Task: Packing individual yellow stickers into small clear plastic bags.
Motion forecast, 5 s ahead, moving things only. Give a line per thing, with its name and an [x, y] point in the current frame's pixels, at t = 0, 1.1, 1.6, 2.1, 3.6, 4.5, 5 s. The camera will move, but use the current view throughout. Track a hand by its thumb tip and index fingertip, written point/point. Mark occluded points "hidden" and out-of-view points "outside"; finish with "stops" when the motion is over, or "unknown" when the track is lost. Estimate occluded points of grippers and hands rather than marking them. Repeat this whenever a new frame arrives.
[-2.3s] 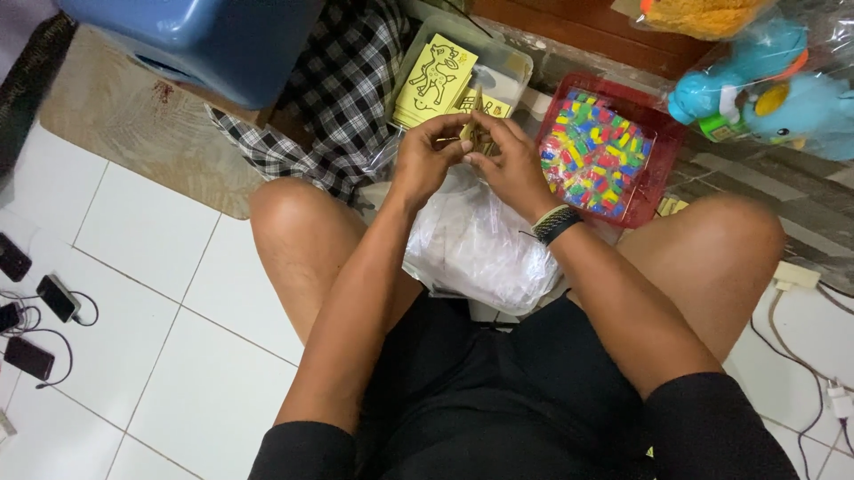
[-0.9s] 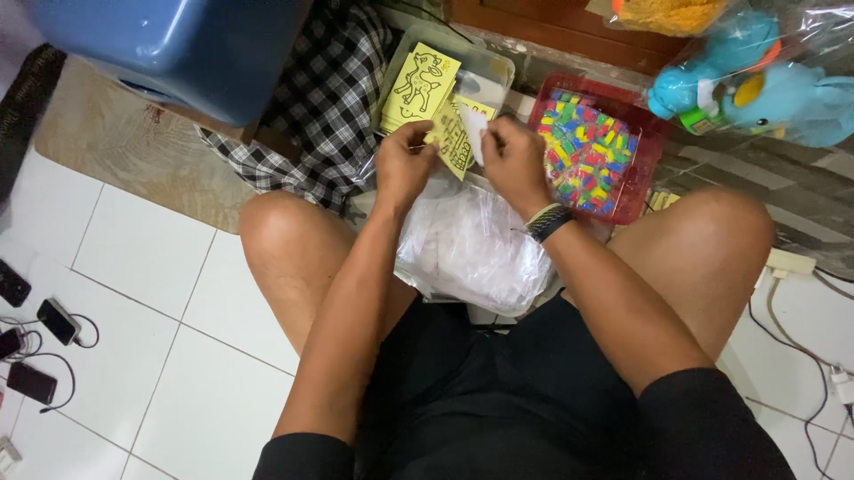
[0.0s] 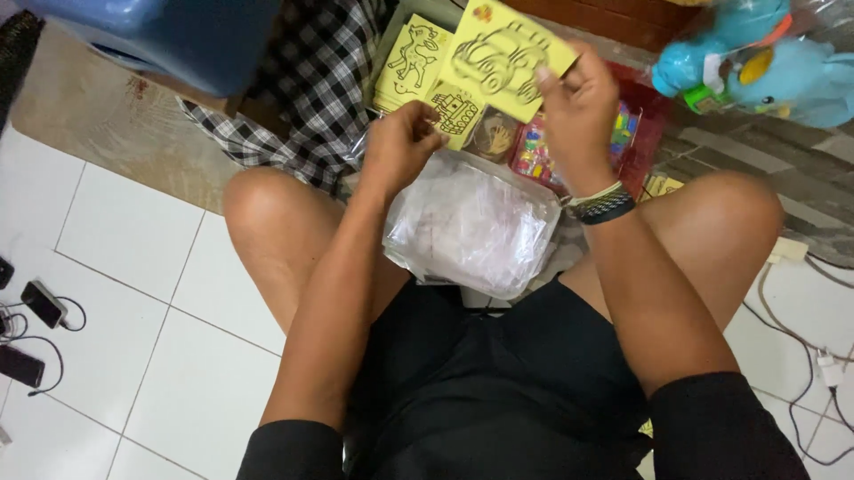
yellow sticker card with car drawing: [507, 60] [558, 81] [447, 180] [447, 192] [495, 171] [592, 49] [534, 123]
small clear plastic bag: [434, 144] [472, 173] [436, 136] [415, 125] [481, 144] [462, 126] [457, 107]
left hand: [442, 142]/[436, 123] [470, 179]/[467, 177] [435, 136]/[423, 122] [429, 116]/[403, 71] [480, 178]/[473, 153] [457, 145]/[453, 133] [448, 120]/[440, 109]
right hand: [537, 79]/[547, 47] [596, 86]/[583, 70] [455, 172]/[456, 157] [456, 159]/[458, 168] [490, 143]/[494, 148] [628, 44]/[642, 27] [568, 97]/[555, 84]

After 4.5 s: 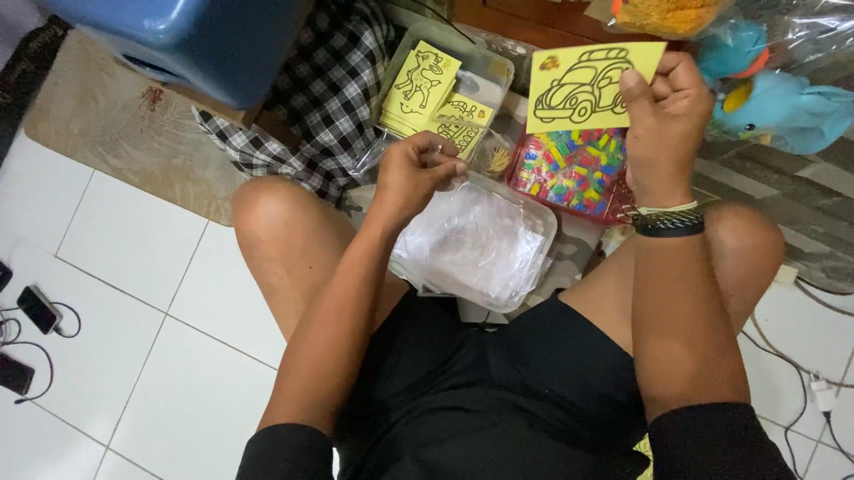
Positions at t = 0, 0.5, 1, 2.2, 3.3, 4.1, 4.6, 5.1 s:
yellow sticker card with car drawing: [588, 87] [534, 150] [494, 159] [556, 104] [530, 133] [500, 158] [457, 197] [432, 145]
small clear plastic bag: [467, 151] [463, 133] [485, 156] [481, 166] [493, 167] [497, 160] [473, 177] [439, 125]
left hand: [461, 168]/[458, 157] [454, 145]/[447, 134] [491, 196]/[494, 129] [467, 175]/[469, 163] [477, 184]/[475, 167] [476, 180]/[476, 160] [473, 169]/[471, 149] [429, 139]/[425, 119]
right hand: [621, 83]/[634, 69] [567, 128]/[554, 116] [509, 153]/[504, 150] [588, 104]/[598, 88] [563, 123]/[565, 106] [514, 143]/[520, 122] [490, 181]/[486, 162] [558, 114]/[559, 102]

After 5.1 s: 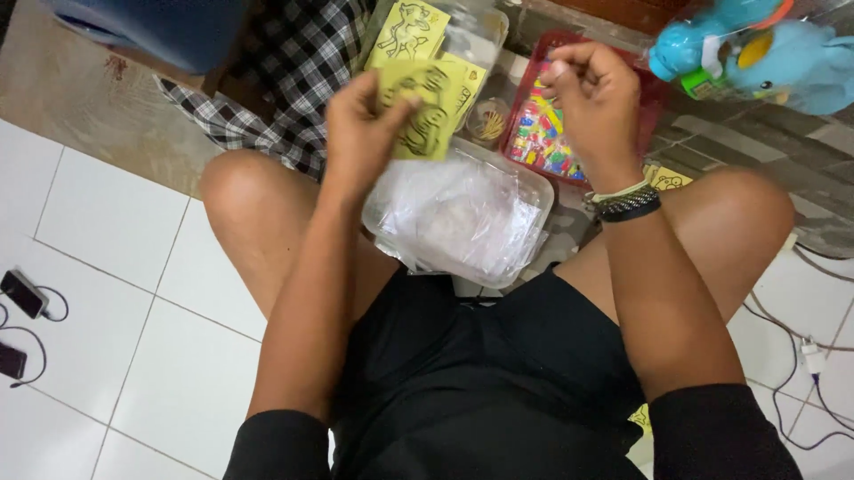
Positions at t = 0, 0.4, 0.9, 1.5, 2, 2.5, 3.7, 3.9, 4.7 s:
yellow sticker card with car drawing: [416, 109] [393, 98] [399, 102] [448, 136] [453, 146] [467, 151] [364, 89] [368, 88] [402, 106]
small clear plastic bag: [424, 87] [390, 73] [405, 67] [469, 108] [474, 129] [479, 122] [355, 49] [360, 45] [400, 68]
strip of small multicolored packets: hidden hidden hidden [551, 80] [511, 119] [483, 122] [387, 60] [391, 59] [430, 83]
left hand: [414, 102]/[408, 80] [387, 87]/[379, 79] [392, 101]/[384, 82] [437, 141]/[435, 117] [450, 150]/[450, 129] [459, 148]/[461, 130] [352, 75]/[339, 66] [355, 79]/[342, 67] [395, 96]/[385, 84]
right hand: [555, 71]/[556, 56] [565, 109]/[558, 97] [546, 124]/[556, 118] [583, 73]/[579, 58] [532, 113]/[520, 101] [512, 105]/[510, 84] [478, 140]/[469, 142] [479, 145]/[470, 140] [480, 121]/[476, 113]

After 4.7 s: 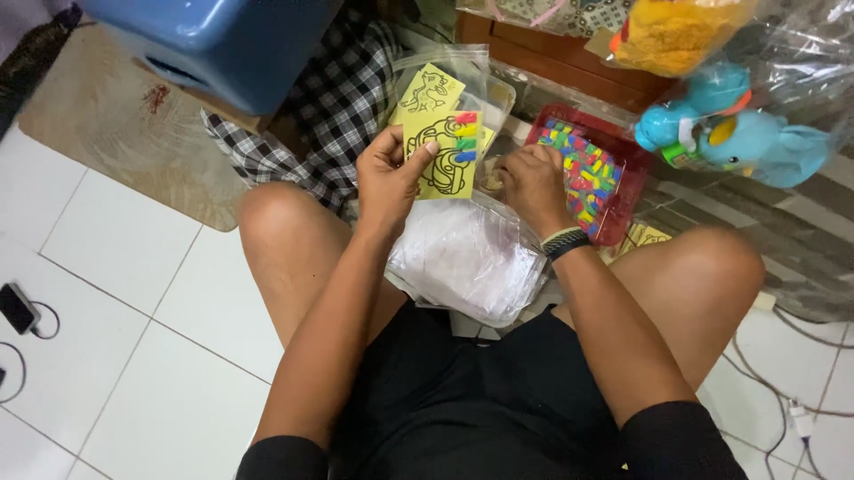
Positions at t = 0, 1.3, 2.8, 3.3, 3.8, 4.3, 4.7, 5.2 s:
yellow sticker card with car drawing: [440, 155] [487, 193] [445, 188] [447, 202] [488, 202] [485, 193] [482, 186] [472, 185]
small clear plastic bag: [442, 124] [506, 171] [450, 166] [456, 170] [501, 175] [491, 175] [490, 160] [475, 167]
strip of small multicolored packets: [466, 137] [509, 192] [468, 178] [472, 184] [512, 190] [504, 182] [488, 209] [481, 204]
left hand: [435, 146]/[426, 136] [481, 189]/[481, 174] [441, 147]/[441, 136] [428, 143]/[429, 124] [475, 173]/[490, 149] [470, 165]/[481, 143] [470, 164]/[482, 144] [460, 165]/[465, 143]
right hand: [500, 172]/[497, 165] [543, 151]/[554, 140] [472, 148]/[472, 153] [485, 132]/[483, 149] [531, 140]/[524, 156] [512, 168]/[517, 161] [518, 142]/[519, 146] [497, 162]/[500, 138]

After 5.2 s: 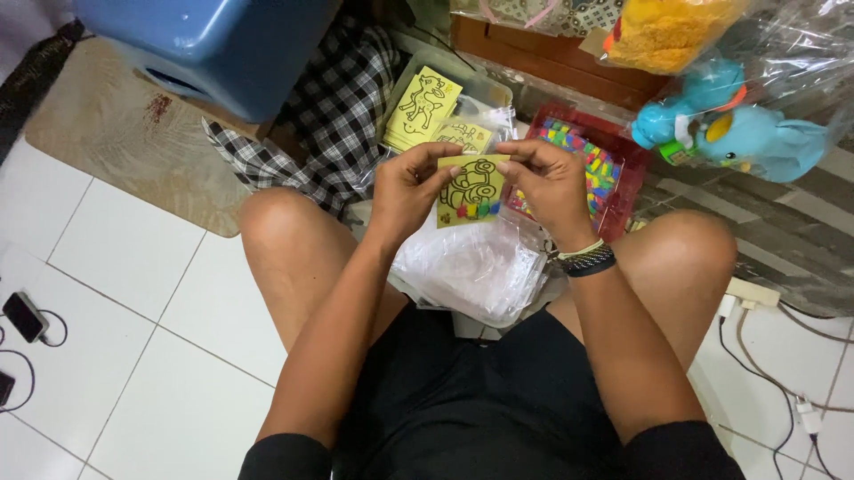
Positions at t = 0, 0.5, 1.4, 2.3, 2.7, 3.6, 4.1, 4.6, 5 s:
yellow sticker card with car drawing: [470, 191] [477, 181] [481, 168] [492, 154] [521, 154] [820, 459] [553, 370] hidden hidden
small clear plastic bag: [472, 173] [479, 172] [481, 168] [492, 154] [523, 152] [820, 459] [553, 370] hidden hidden
strip of small multicolored packets: [478, 209] [480, 194] [493, 193] [502, 180] [533, 179] [784, 463] hidden hidden hidden
left hand: [459, 171]/[463, 150] [450, 162]/[450, 156] [463, 174]/[457, 157] [466, 182]/[468, 165] [478, 195]/[481, 168] [422, 238]/[429, 215] [432, 244]/[435, 221] [432, 250]/[438, 230] [430, 261]/[437, 233]
right hand: [494, 168]/[498, 145] [499, 169]/[508, 164] [507, 158]/[512, 155] [515, 155]/[521, 155] [547, 156]/[554, 154] outside [556, 386]/[555, 390] [548, 365]/[562, 360] [675, 345]/[675, 344]

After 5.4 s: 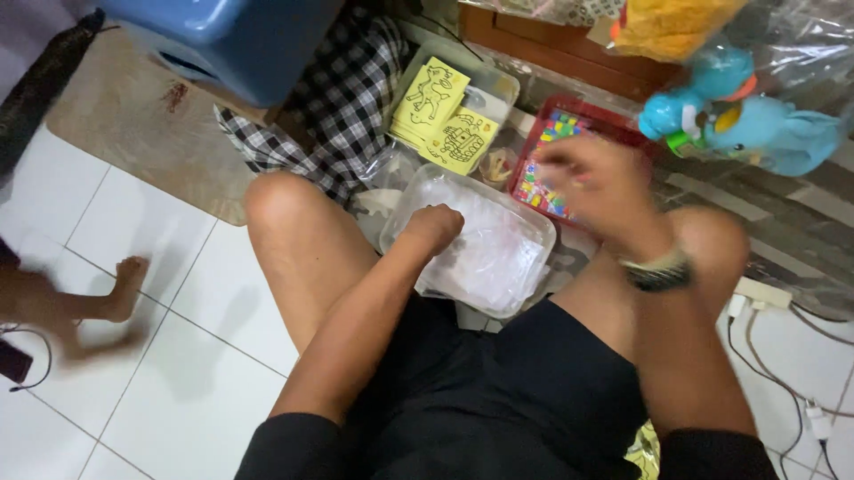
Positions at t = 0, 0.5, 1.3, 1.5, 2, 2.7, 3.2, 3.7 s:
small clear plastic bag: [467, 240] [455, 190] [482, 176] [471, 163] [459, 189] [467, 185] [473, 186] [469, 178]
left hand: [447, 230]/[448, 235] [434, 176]/[445, 170] [459, 178]/[454, 143] [436, 142]/[431, 129] [454, 171]/[454, 158] [479, 174]/[480, 151] [467, 175]/[469, 167] [466, 178]/[469, 158]
right hand: [554, 181]/[547, 157] [480, 216]/[482, 168] [510, 160]/[509, 176] [501, 176]/[504, 179] [472, 190]/[474, 159] [457, 197]/[462, 183] [480, 182]/[487, 160] [459, 198]/[472, 156]

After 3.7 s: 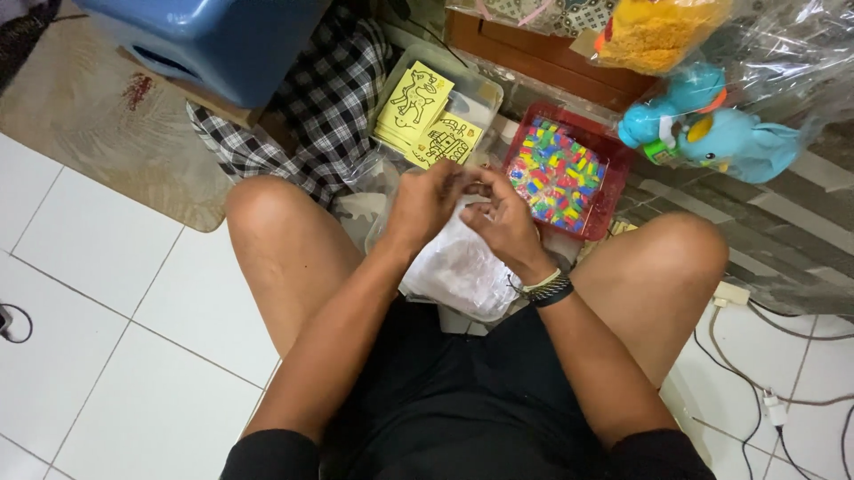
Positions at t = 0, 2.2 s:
small clear plastic bag: [464, 191] [361, 48]
left hand: [461, 190]/[465, 170] [373, 89]/[366, 70]
right hand: [455, 211]/[469, 169] [434, 165]/[453, 182]

